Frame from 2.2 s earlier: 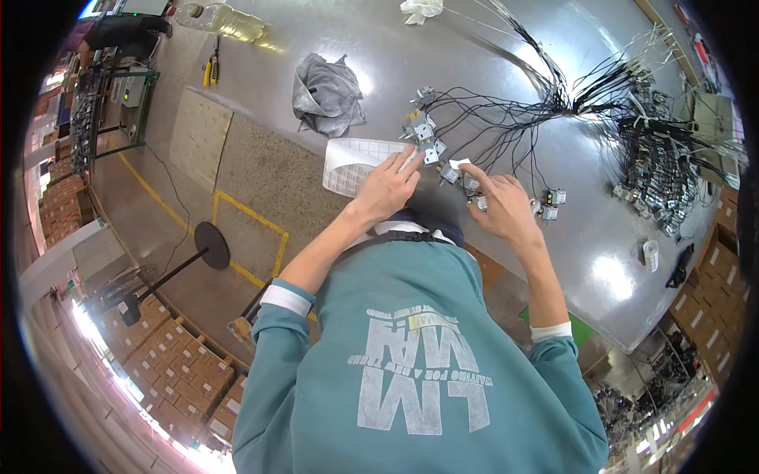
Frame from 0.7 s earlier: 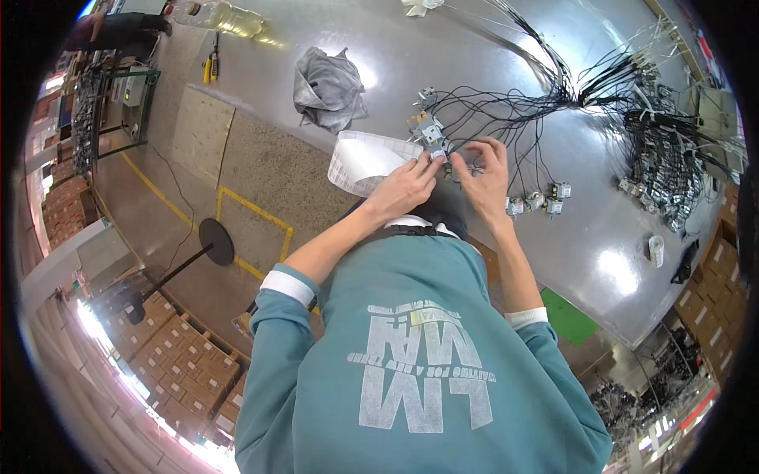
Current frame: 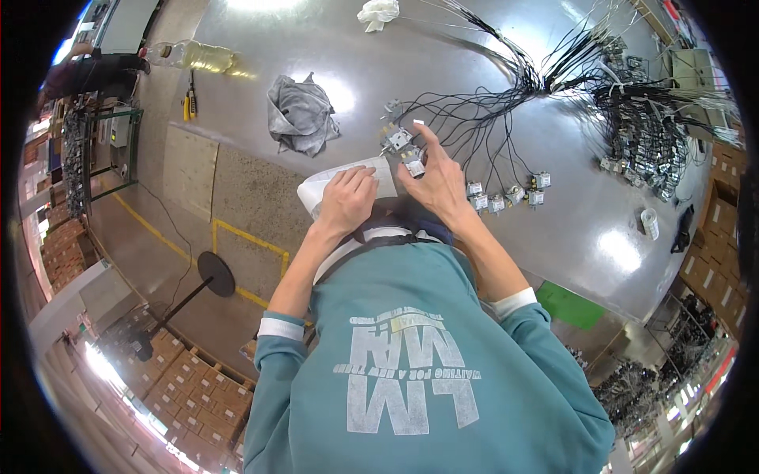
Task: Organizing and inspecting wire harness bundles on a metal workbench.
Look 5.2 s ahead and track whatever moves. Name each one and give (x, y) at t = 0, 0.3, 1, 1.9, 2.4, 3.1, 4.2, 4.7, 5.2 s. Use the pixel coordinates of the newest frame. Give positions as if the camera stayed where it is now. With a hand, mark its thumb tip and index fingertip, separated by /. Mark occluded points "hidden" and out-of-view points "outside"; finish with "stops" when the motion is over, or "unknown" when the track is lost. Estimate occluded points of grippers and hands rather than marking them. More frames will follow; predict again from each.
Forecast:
white label sheet: (323, 187) (324, 185) (346, 183) (342, 184) (342, 183) (373, 181) (397, 180) (405, 186) (413, 188)
left hand: (375, 185)/(373, 178) (379, 187)/(378, 182) (417, 198)/(418, 189) (414, 195)/(417, 183) (415, 194)/(417, 184) (363, 148)/(358, 148) (405, 152)/(397, 138) (417, 168)/(409, 151) (413, 165)/(410, 150)
right hand: (405, 166)/(423, 121) (462, 206)/(452, 157) (434, 168)/(435, 164) (432, 165)/(434, 162) (431, 166)/(434, 163) (430, 168)/(433, 145) (429, 160)/(431, 152) (437, 162)/(440, 149) (438, 169)/(443, 159)

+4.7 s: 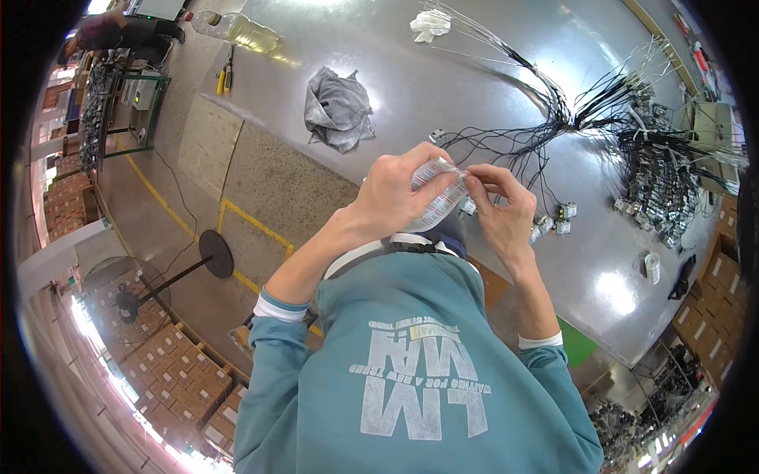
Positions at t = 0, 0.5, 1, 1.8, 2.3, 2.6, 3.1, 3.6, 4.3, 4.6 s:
white label sheet: (435, 196) (442, 199) (440, 198) (436, 206) (364, 182) (364, 175) (366, 178) stops
left hand: (451, 180)/(446, 162) (449, 176)/(446, 162) (441, 170)/(434, 162) (444, 175)/(426, 182) (425, 194)/(411, 189) (416, 203)/(413, 196) (416, 204)/(418, 192) (422, 204)/(422, 196) (417, 210)/(415, 200) (430, 207)/(428, 197)
right hand: (469, 177)/(473, 165) (468, 184)/(473, 176) (467, 177)/(480, 156) (457, 178)/(508, 129) (461, 175)/(504, 145) (446, 170)/(484, 141) (443, 170)/(472, 139) (448, 172)/(480, 138) (469, 217)/(470, 179) (468, 208)/(480, 170)

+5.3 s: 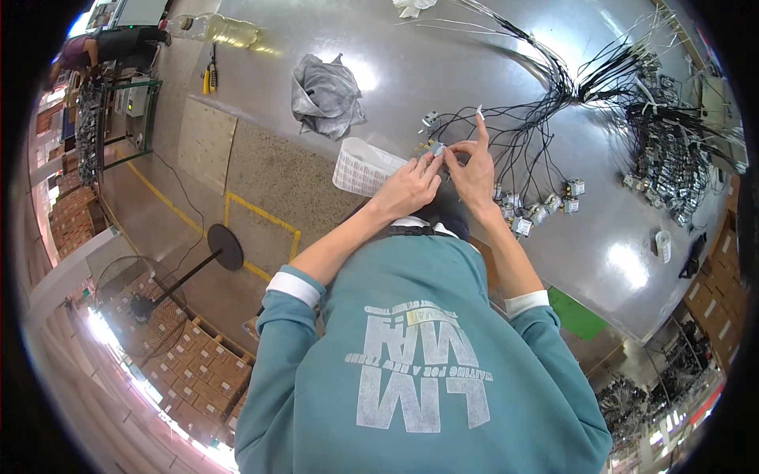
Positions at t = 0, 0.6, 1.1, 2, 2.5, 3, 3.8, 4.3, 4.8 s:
white label sheet: (363, 167) (364, 168) (360, 166) (357, 168) (359, 155) (352, 168) (350, 171) (357, 181) (358, 182)
left hand: (429, 185)/(428, 175) (430, 182)/(431, 170) (421, 185)/(423, 173) (420, 194)/(424, 183) (416, 189)/(419, 178) (414, 180)/(417, 164) (414, 177)/(417, 163) (418, 180)/(421, 166) (418, 183)/(422, 167)
right hand: (450, 150)/(481, 114) (448, 152)/(467, 118) (441, 151)/(446, 113) (485, 197)/(458, 164) (444, 177)/(448, 172) (423, 167)/(426, 162) (434, 155)/(438, 153) (440, 160)/(445, 161) (438, 161)/(443, 162)

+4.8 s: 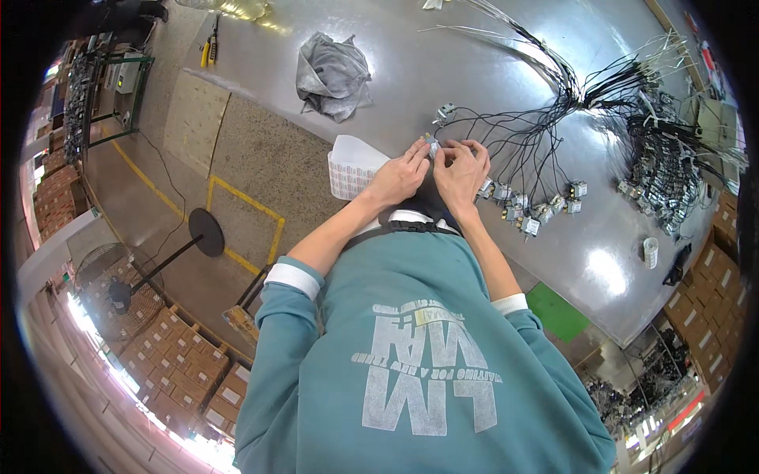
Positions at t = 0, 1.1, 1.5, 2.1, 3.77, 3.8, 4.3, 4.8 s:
left hand: (417, 174)/(422, 158) (420, 180)/(430, 163) (411, 183)/(423, 168) (413, 184)/(427, 170) (429, 179)/(442, 168) (430, 179)/(443, 168) (437, 179)/(447, 170) (440, 179)/(446, 172)
right hand: (440, 152)/(444, 154) (444, 135)/(434, 104) (437, 133)/(443, 90) (437, 146)/(434, 103) (457, 142)/(460, 140) (457, 142)/(461, 139) (458, 141)/(463, 138) (466, 132)/(470, 120)

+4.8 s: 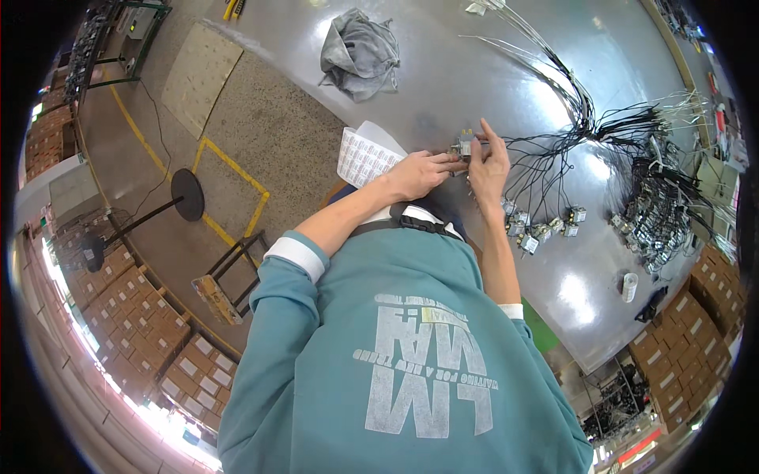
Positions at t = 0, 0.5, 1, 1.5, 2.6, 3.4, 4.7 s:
white label sheet: (369, 156) (389, 156) (334, 161) (350, 153) (333, 178) (340, 157) (359, 128)
black wire harness bundle with metal switches: (555, 150) (545, 150) (527, 142) (516, 147) hidden hidden hidden
black wire harness bundle with metal switches: hidden hidden hidden hidden hidden (599, 135) (657, 179)
left hand: (440, 180)/(447, 173) (404, 134)/(396, 133) (335, 122)/(325, 127) (350, 115)/(342, 117) (315, 149)/(313, 156) (336, 121)/(328, 125) (370, 89)/(356, 89)
right hand: (477, 138)/(483, 127) (555, 164)/(560, 166) (533, 131)/(540, 141) (506, 136)/(501, 146) outside (547, 127)/(558, 120) (673, 157)/(655, 158)

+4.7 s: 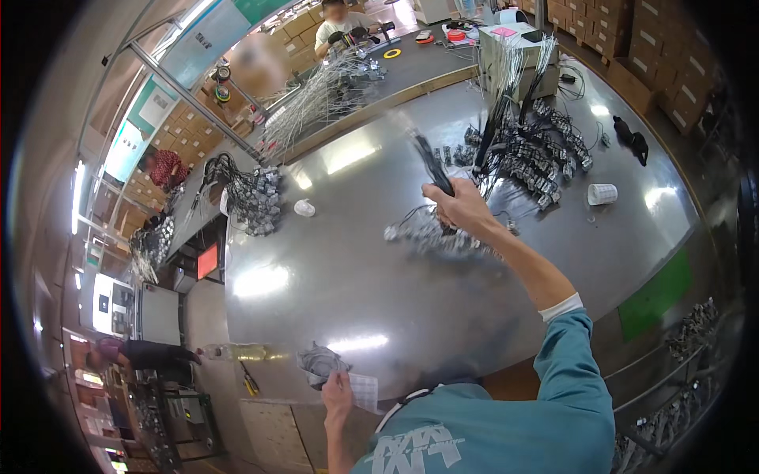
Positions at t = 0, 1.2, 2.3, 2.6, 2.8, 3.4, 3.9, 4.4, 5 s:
white label sheet: (364, 392) (365, 439) (354, 419) (376, 398) (383, 390) (404, 380) (383, 364) (374, 360) (384, 376)
black wire harness bundle with metal switches: (444, 207) (337, 305) (387, 287) (387, 281) (394, 280) (399, 282) (412, 280) (423, 278) (417, 278)
left hand: (344, 373)/(343, 378) (334, 433)/(342, 438) (332, 404)/(335, 411) (356, 381)/(358, 386) (366, 372)/(367, 373) (403, 349)/(401, 346) (381, 335)/(382, 327) (381, 320)/(382, 317) (373, 351)/(376, 354)
right hand: (420, 193)/(427, 208) (361, 236)/(354, 257) (398, 246)/(397, 232) (378, 347)/(367, 318) (377, 349)/(368, 326) (425, 343)/(408, 329) (472, 319)/(461, 308) (498, 309)/(484, 297) (413, 351)/(412, 338)

